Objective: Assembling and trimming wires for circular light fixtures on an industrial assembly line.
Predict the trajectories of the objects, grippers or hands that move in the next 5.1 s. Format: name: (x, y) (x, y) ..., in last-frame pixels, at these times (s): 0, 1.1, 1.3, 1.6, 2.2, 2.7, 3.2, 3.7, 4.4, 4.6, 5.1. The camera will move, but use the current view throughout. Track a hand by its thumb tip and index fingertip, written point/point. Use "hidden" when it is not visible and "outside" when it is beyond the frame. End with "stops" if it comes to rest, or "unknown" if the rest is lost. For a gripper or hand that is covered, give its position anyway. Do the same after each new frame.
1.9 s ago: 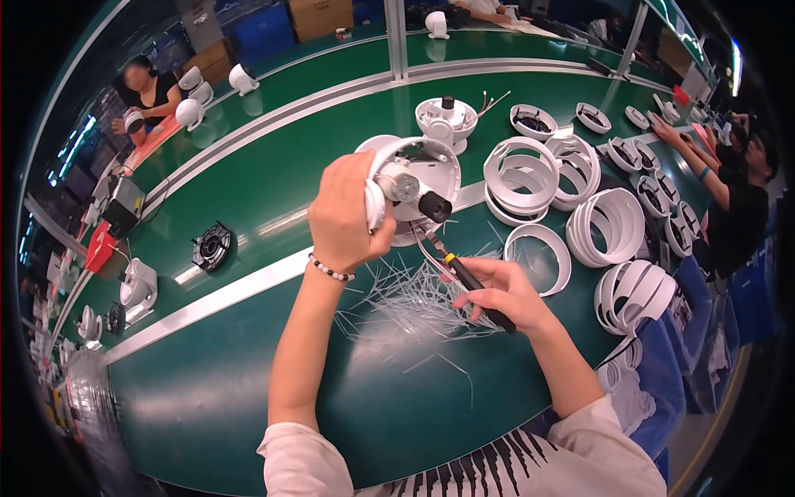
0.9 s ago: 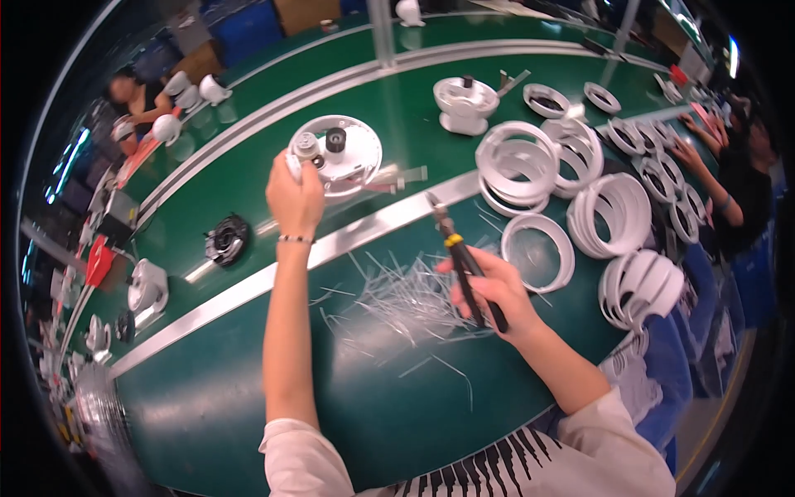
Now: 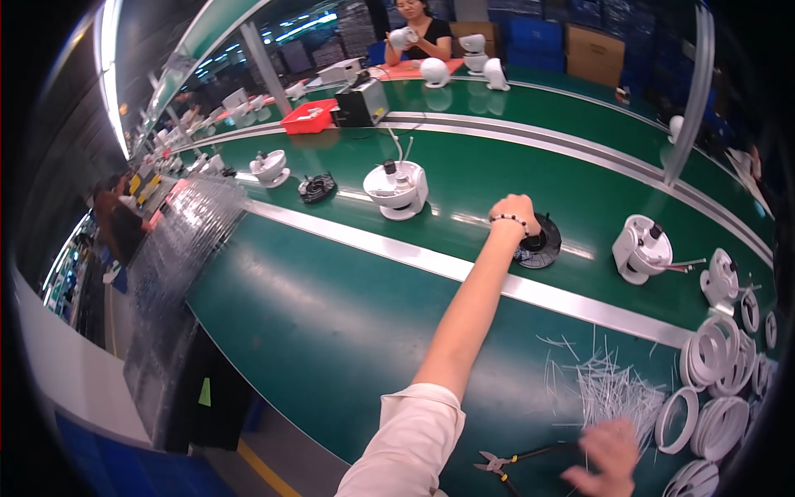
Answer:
white plastic ring: (677, 420) (572, 452) (521, 479) (524, 487) (517, 452) (524, 450) (614, 400) (631, 412) (613, 422) (612, 421) (619, 415)
black disc with circuit board: (535, 240) (566, 321) (566, 325) (564, 328) (556, 316) (552, 313) (600, 385) (623, 417) (628, 422) (626, 423) (633, 418)
left hand: (527, 225)/(521, 212) (531, 314)/(528, 297) (532, 319)/(528, 301) (532, 319)/(529, 302) (529, 316)/(524, 298) (524, 318)/(520, 295) (563, 413)/(580, 362) (603, 350)/(624, 378) (597, 365)/(616, 372) (592, 363)/(615, 375) (601, 418)/(616, 380)
right hand: (569, 472)/(591, 432) outside/(571, 492) outside outside/(543, 490) (541, 495)/(546, 480) (502, 492)/(509, 422) (587, 421)/(640, 370) (583, 452)/(649, 374) (559, 461)/(648, 390) (555, 458)/(646, 389) (558, 445)/(654, 380)

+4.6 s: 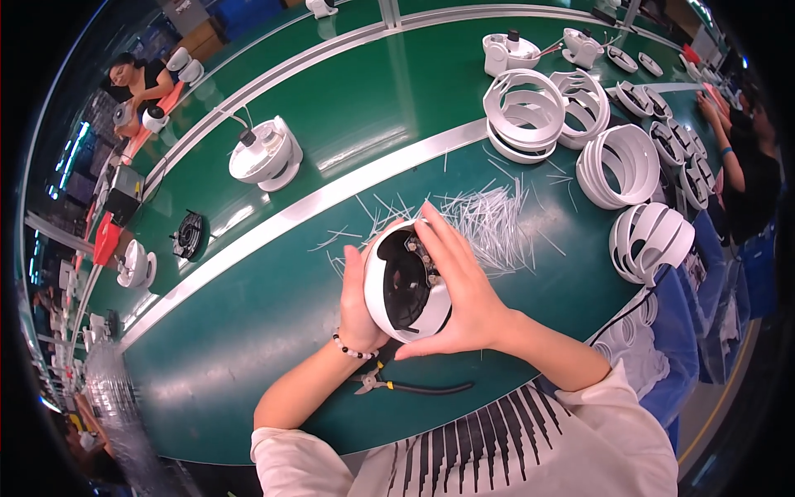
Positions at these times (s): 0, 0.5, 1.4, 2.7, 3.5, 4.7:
black and yellow cutting pliers: (393, 381) (393, 381) (393, 381) (393, 381) (417, 357) (509, 199)
white plastic ring: (407, 282) (401, 274) (406, 241) (406, 235) (240, 300) (240, 300)
black disc with circuit board: (405, 280) (403, 271) (404, 240) (416, 267) (243, 302) (243, 302)
white housing with motor and wires: (265, 154) (265, 154) (265, 154) (265, 154) (265, 154) (426, 156)
left hand: (346, 243)/(404, 227) (386, 290)/(406, 232) (354, 201)/(408, 211) (406, 250)/(385, 218) (316, 197)/(307, 185) (399, 215)/(397, 157)
right hand: (402, 350)/(425, 220) (389, 337)/(430, 204) (445, 265)/(443, 240) (450, 251)/(441, 209) (468, 356)/(432, 332) (526, 202)/(479, 219)

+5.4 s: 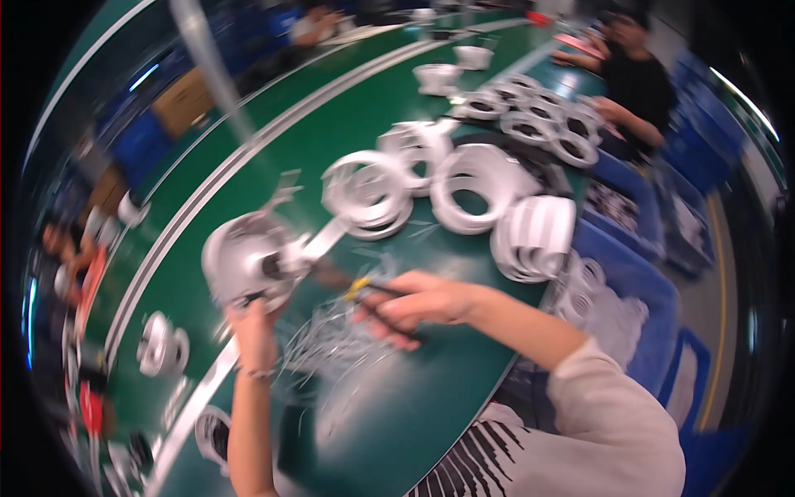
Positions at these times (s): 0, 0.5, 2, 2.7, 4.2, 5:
black and yellow cutting pliers: (370, 296) (352, 331) (382, 396) (356, 359) (358, 323) (360, 321)
white housing with motor and wires: (252, 261) (283, 179) (362, 110) stops
white housing with motor and wires: (161, 345) (161, 345) (161, 345) (186, 297) (274, 282) (276, 285)
black disc with circuit board: (224, 286) (224, 286) (187, 453) outside stops
left hand: (265, 299)/(249, 272) (268, 193)/(277, 191) (176, 451)/(167, 431) (197, 287)/(208, 281) (296, 310)/(266, 282) (300, 304)/(284, 283)
right hand: (383, 312)/(358, 318) (371, 349)/(350, 357) (427, 402)/(391, 409) (397, 369)/(363, 375) (359, 338)/(363, 343) (365, 341)/(360, 338)

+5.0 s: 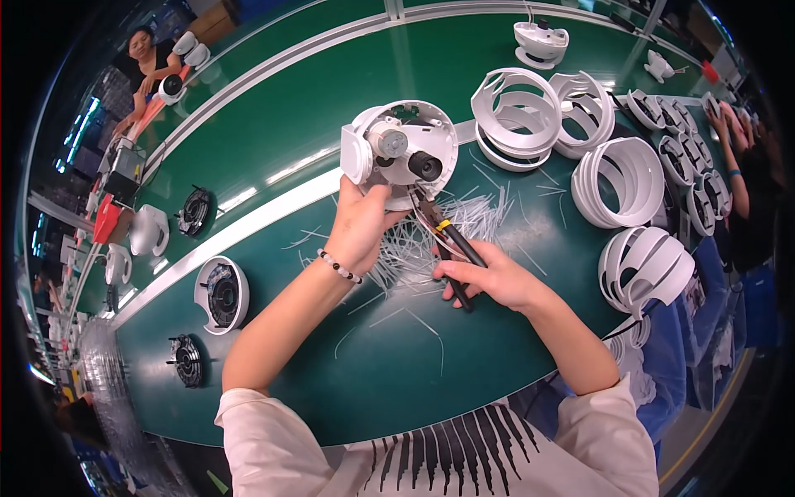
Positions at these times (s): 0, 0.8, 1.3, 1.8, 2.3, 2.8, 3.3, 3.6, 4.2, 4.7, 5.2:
black and yellow cutting pliers: (450, 241) (449, 237) (450, 239) (460, 230) (464, 251) (465, 259) (444, 273) (446, 267) (444, 256) stops
white housing with motor and wires: (400, 149) (391, 146) (399, 146) (342, 87) (415, 59) stops
white housing with motor and wires: (148, 231) (148, 231) (148, 231) (148, 231) (148, 231) (148, 231) (148, 231) (156, 201) (338, 216) (383, 221) (376, 212)
black disc with circuit board: (194, 211) (194, 211) (194, 211) (194, 211) (229, 192) (187, 268) (166, 322) stops
left hand: (391, 187)/(381, 157) (389, 181)/(375, 148) (397, 186)/(377, 153) (332, 105)/(341, 95) (296, 164)/(271, 150) (199, 254)/(201, 251) (169, 268)/(157, 272) (207, 185)/(218, 183) (330, 261)/(316, 194) (338, 266)/(329, 197) (332, 264)/(320, 189)
right hand: (441, 265)/(433, 257) (436, 257)/(433, 261) (439, 255)/(440, 266) (461, 267)/(439, 234) (478, 293)/(446, 251) (484, 311)/(450, 263) (461, 318)/(430, 277) (459, 308)/(430, 270) (466, 291)/(421, 270) (467, 283)/(427, 271) (466, 294)/(427, 274)

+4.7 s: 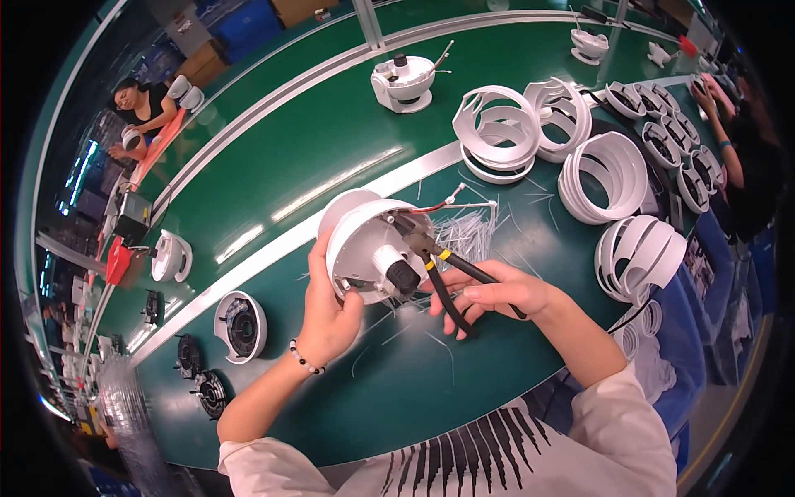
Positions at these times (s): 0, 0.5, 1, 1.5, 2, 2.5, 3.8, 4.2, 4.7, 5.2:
black and yellow cutting pliers: (447, 268) (446, 272) (447, 266) (454, 266) (480, 267) (469, 306) (456, 261) (456, 264) (464, 277) (429, 398)
white housing with motor and wires: (376, 246) (369, 239) (374, 237) (347, 215) (311, 175) (359, 112) stops
white housing with motor and wires: (171, 257) (171, 257) (171, 257) (171, 257) (171, 257) (171, 257) (397, 224) (388, 216) (275, 154) (320, 141)
left hand: (348, 290)/(333, 228) (341, 289)/(324, 222) (343, 289)/(330, 222) (319, 268)/(299, 200) (289, 221)/(261, 168) (265, 154)/(278, 181) (352, 283)/(349, 212) (346, 271)/(339, 201) (303, 158)/(308, 150) (229, 289)/(215, 275)
right hand: (463, 293)/(427, 286) (463, 302)/(428, 290) (462, 297)/(429, 286) (458, 293)/(442, 293) (516, 306)/(454, 296) (506, 340)/(452, 326) (487, 256)/(431, 283) (473, 272)/(442, 294) (508, 278)/(446, 299) (454, 406)/(419, 374)

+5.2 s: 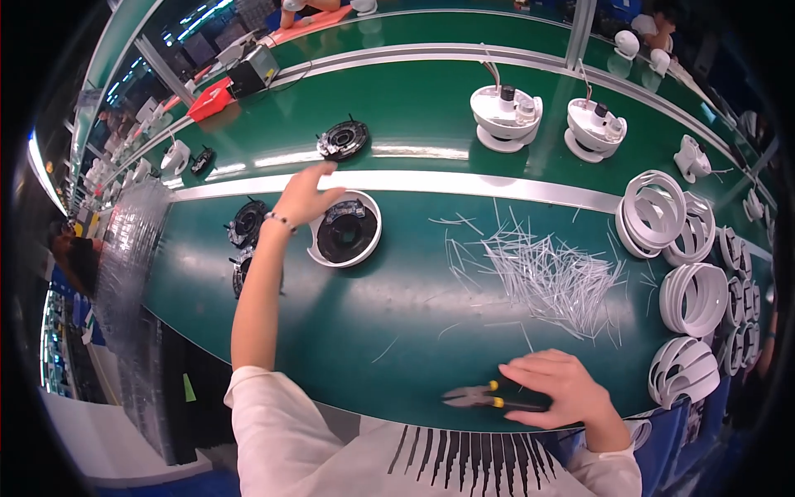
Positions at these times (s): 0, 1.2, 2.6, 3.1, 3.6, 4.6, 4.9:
black and yellow cutting pliers: (494, 396) (462, 389) stops
white plastic ring: (344, 229) (453, 224) (455, 217) (455, 208) (476, 225) (553, 256) (546, 284)
black disc with circuit board: (345, 231) (457, 227) (454, 218) (457, 204) (473, 220) (545, 284) (536, 306)
left hand: (342, 187)/(332, 165) (423, 179)/(476, 180) (410, 166)/(469, 175) (412, 154)/(475, 181) (440, 196)/(470, 210) (532, 286)/(539, 222) (527, 318)/(544, 257)
right hand: (512, 415)/(506, 371) (441, 269)/(483, 170) (436, 278)/(476, 167) (476, 248)/(474, 218) (503, 255)/(490, 214) (561, 301)/(586, 242) (541, 314)/(570, 261)

